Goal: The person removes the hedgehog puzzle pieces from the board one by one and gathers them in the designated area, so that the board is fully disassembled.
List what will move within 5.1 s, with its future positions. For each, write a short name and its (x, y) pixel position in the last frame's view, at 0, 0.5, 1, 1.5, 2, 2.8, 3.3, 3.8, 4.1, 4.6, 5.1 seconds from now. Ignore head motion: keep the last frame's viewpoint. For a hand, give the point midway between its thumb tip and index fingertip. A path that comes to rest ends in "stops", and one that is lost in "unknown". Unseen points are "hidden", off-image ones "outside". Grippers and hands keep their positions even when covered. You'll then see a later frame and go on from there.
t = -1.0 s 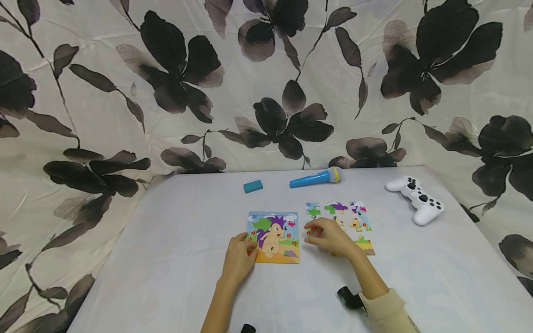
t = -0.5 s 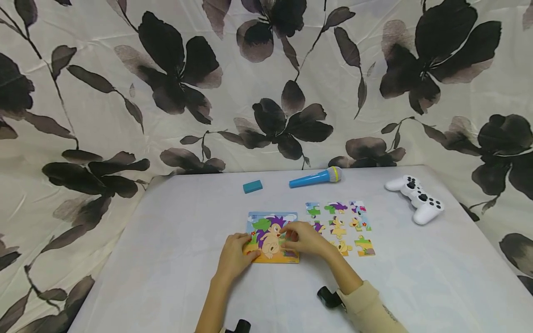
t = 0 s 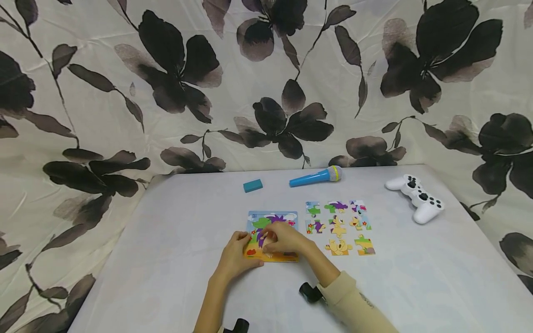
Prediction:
yellow jigsaw corner piece with a red mark: (254, 251) (253, 249) (253, 249) (253, 248) (254, 247) (286, 243) (306, 244) (314, 245) (312, 247) (310, 248) (307, 251)
right hand: (255, 241) (250, 248) (251, 248) (250, 244) (251, 240) (281, 235) (301, 237) (311, 237) (308, 239) (304, 239) (300, 246)

